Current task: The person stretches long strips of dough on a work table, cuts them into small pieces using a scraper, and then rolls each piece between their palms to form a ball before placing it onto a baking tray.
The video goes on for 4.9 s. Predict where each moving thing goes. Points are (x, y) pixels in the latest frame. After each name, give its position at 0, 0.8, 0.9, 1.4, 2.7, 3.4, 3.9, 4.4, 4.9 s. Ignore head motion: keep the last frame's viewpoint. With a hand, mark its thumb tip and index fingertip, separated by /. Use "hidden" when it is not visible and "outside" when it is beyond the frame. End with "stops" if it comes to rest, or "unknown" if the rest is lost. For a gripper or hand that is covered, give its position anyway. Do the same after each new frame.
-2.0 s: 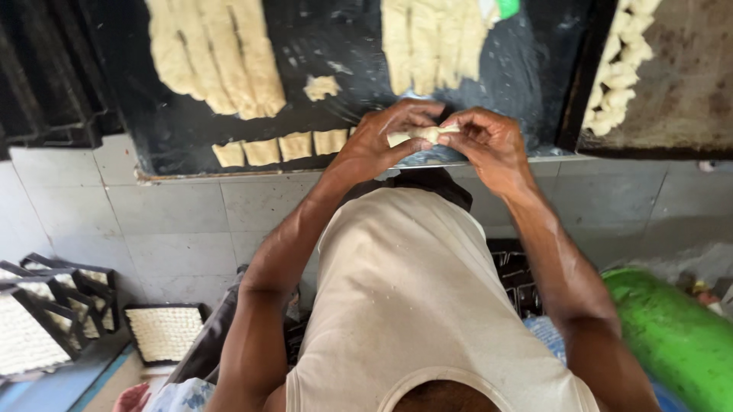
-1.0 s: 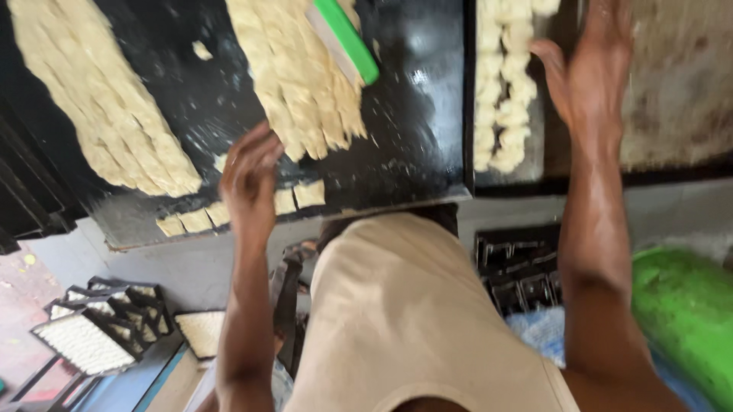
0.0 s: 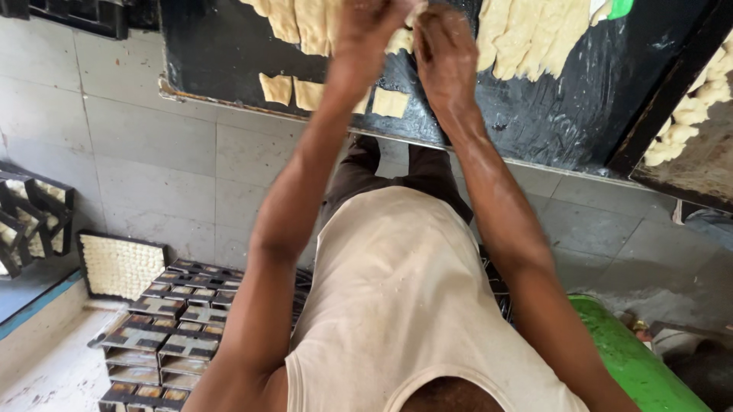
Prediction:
small dough square: (412, 9) (426, 102) (407, 94) (529, 112) hidden hidden hidden hidden hidden
small dough square: (391, 103) (391, 103) (391, 103) (391, 103) (386, 84) (332, 79) (359, 77) (394, 69) (409, 36)
ragged dough scrap: (400, 41) (400, 41) (400, 41) (400, 41) (400, 41) (378, 16) hidden hidden hidden
left hand: (410, 8)/(411, 27) (432, 103)/(442, 64) (426, 95)/(440, 68) (504, 122)/(524, 94) (390, 101)/(405, 89) (317, 89)/(316, 65) (337, 101)/(330, 45) (374, 89)/(391, 64) (411, 39)/(409, 20)
right hand: (423, 37)/(427, 28) (435, 94)/(444, 77) (426, 105)/(431, 83) (517, 118)/(527, 100) outside (387, 37)/(390, 14) (364, 79)/(364, 52) (388, 92)/(401, 60) (465, 84)/(441, 47)

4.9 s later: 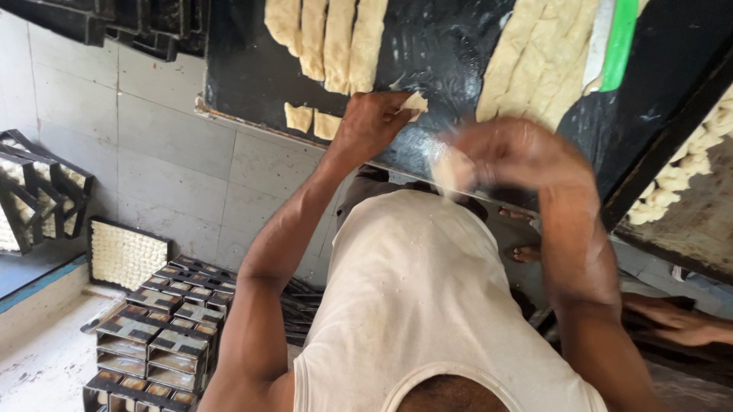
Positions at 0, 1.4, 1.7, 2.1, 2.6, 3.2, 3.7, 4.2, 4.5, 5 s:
small dough square: hidden (391, 132) (370, 73) (355, 83) (330, 84) (382, 111) (430, 123) (509, 144) (589, 162) (699, 141)
small dough square: (328, 126) (328, 126) (328, 126) (328, 126) (328, 126) (328, 126) (328, 126) (328, 126) (328, 126) (313, 102)
small dough lump: hidden (395, 3) (395, 3) (395, 3) outside hidden hidden hidden hidden hidden
left hand: (414, 112)/(414, 96) (385, 143)/(395, 134) (357, 84)/(367, 65) (358, 88)/(364, 66) (332, 94)/(332, 72) (394, 115)/(411, 103) (427, 135)/(436, 101) (498, 142)/(503, 133) (568, 167)/(595, 163) (400, 61)/(409, 49)
right hand: (452, 167)/(434, 135) (724, 137)/(724, 128) (515, 87)/(518, 72) (472, 55)/(475, 52) outside (391, 118)/(390, 106) (444, 123)/(446, 113) (497, 170)/(508, 141) (566, 166)/(584, 160) (714, 146)/(706, 145)

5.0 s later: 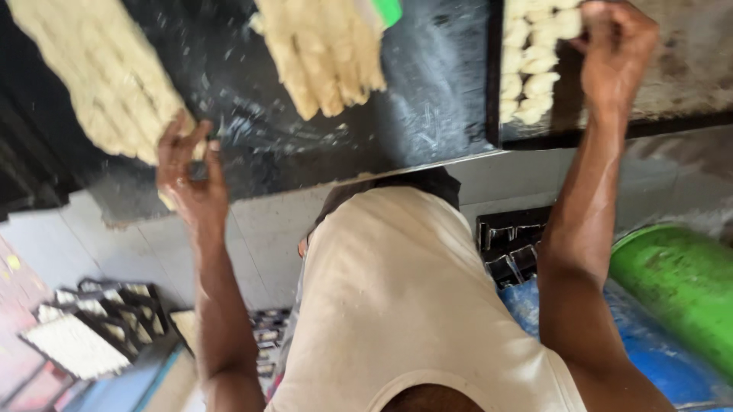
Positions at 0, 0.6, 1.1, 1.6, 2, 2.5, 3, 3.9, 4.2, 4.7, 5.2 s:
small dough square: (181, 190) (160, 180) (262, 176) (234, 181) (246, 171) (342, 134) (550, 52) hidden hidden hidden hidden
small dough square: (167, 200) (167, 200) (167, 200) (167, 200) (167, 200) (167, 200) (167, 200) (143, 199) (111, 195) (216, 178) (203, 174)
left hand: (211, 138)/(208, 126) (110, 180)/(148, 159) (257, 180)/(261, 159) (238, 182)/(253, 155) (248, 185)/(244, 162) (339, 139)/(345, 123) (364, 98)/(372, 71) (159, 197)/(139, 200) (119, 201)/(108, 186) (224, 197)/(206, 153) (199, 184)/(193, 167)
right hand: (596, 15)/(586, 19) (348, 84)/(342, 73) (328, 183)/(323, 166) (244, 208)/(230, 192) (258, 169)/(249, 160) (344, 148)/(338, 132) (564, 50)/(562, 36) (326, 47)/(322, 31) (356, 110)/(351, 101) (218, 186)/(203, 159) (211, 185)/(198, 172)

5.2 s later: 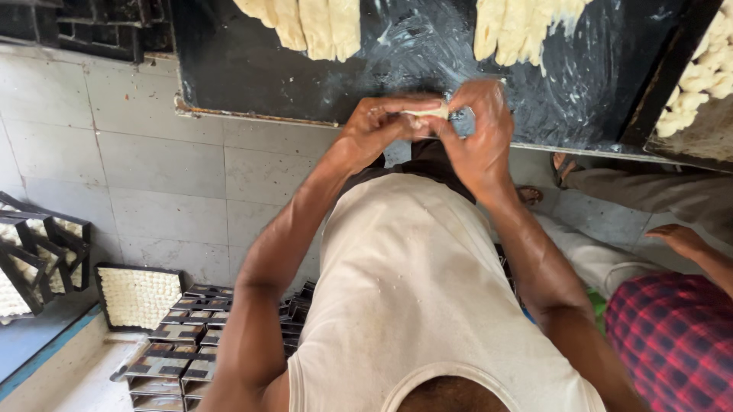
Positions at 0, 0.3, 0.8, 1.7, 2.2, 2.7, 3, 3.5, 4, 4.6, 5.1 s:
long dough strip: (346, 29) (346, 29) (346, 29) (346, 29) (346, 29) outside (487, 90) (437, 114) (466, 115) stops
small dough square: (427, 111) (449, 110) (583, 120) hidden hidden hidden hidden hidden hidden hidden hidden
left hand: (412, 120)/(427, 100) (444, 123)/(453, 90) (579, 127)/(593, 107) (379, 72)/(384, 60) (217, 143)/(220, 130) (359, 40)/outside (366, 69)/(393, 19) (469, 153)/(459, 96) (572, 146)/(583, 101) (450, 135)/(442, 115) (362, 131)/(352, 101)
right hand: (423, 125)/(435, 107) (455, 118)/(461, 99) (595, 131)/(614, 122) (697, 2)/outside unknown

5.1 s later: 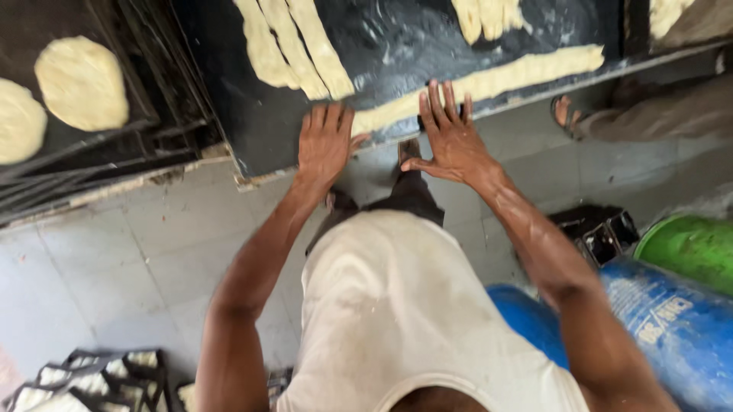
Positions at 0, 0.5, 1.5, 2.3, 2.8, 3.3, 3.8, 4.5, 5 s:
green-handled dough scraper: hidden hidden hidden (275, 68) (339, 54) (410, 33) (489, 19) outside outside
long dough strip: (458, 92) (426, 101) (409, 76) (408, 89) (431, 87) (431, 87) (431, 87) hidden hidden
small dough piece: hidden hidden hidden (281, 126) (267, 137) (273, 163) (306, 142) (431, 81) (444, 65)
left hand: (367, 138)/(351, 113) (309, 149)/(285, 97) (267, 139)/(262, 113) (285, 139)/(272, 117) (268, 141)/(260, 128) (286, 161)/(278, 154) (304, 139)/(311, 124) (438, 80)/(432, 69) (450, 70)/(445, 47)
right hand: (409, 171)/(430, 94) (326, 187)/(336, 116) outside (285, 81)/(276, 47) (346, 71)/(340, 33) (401, 53)/(402, 24) (470, 41)/(483, 8) outside outside

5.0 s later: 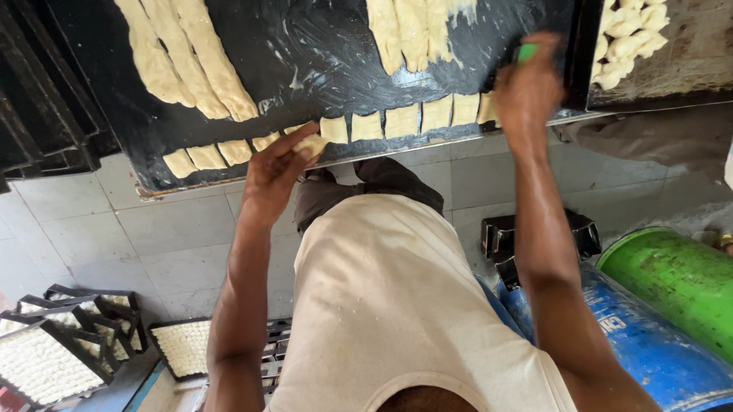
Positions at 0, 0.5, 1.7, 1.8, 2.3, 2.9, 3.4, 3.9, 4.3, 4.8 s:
green-handled dough scraper: (526, 53) (525, 51) (481, 3) stops
small dough piece: (309, 147) (328, 137) (259, 109) (278, 113) (328, 120) (468, 99) (638, 83) hidden hidden hidden
small dough piece: hidden (520, 108) (520, 108) (520, 108) (520, 108) (520, 108) (520, 108) (469, 98) (416, 106) (342, 116)
small dough square: hidden (500, 112) (500, 112) (500, 112) (500, 112) (500, 112) (500, 112) (443, 81) (382, 78) (302, 74)
left hand: (313, 153)/(313, 126) (324, 149)/(326, 123) (256, 115)/(258, 97) (270, 111)/(276, 94) (326, 122)/(342, 101) (455, 95)/(465, 84) (550, 57)/(570, 40) (436, 87)/(445, 77) (252, 15)/(249, 25) (303, 65)/(301, 44)
right hand: (533, 63)/(553, 28) (537, 15)/(548, 3) (301, 22)/(296, 22) (303, 113)/(298, 108) (344, 143)/(332, 123) (464, 126)/(473, 100) (652, 82)/(648, 77) (461, 121)/(467, 113) (274, 63)/(265, 55) (347, 113)/(338, 98)

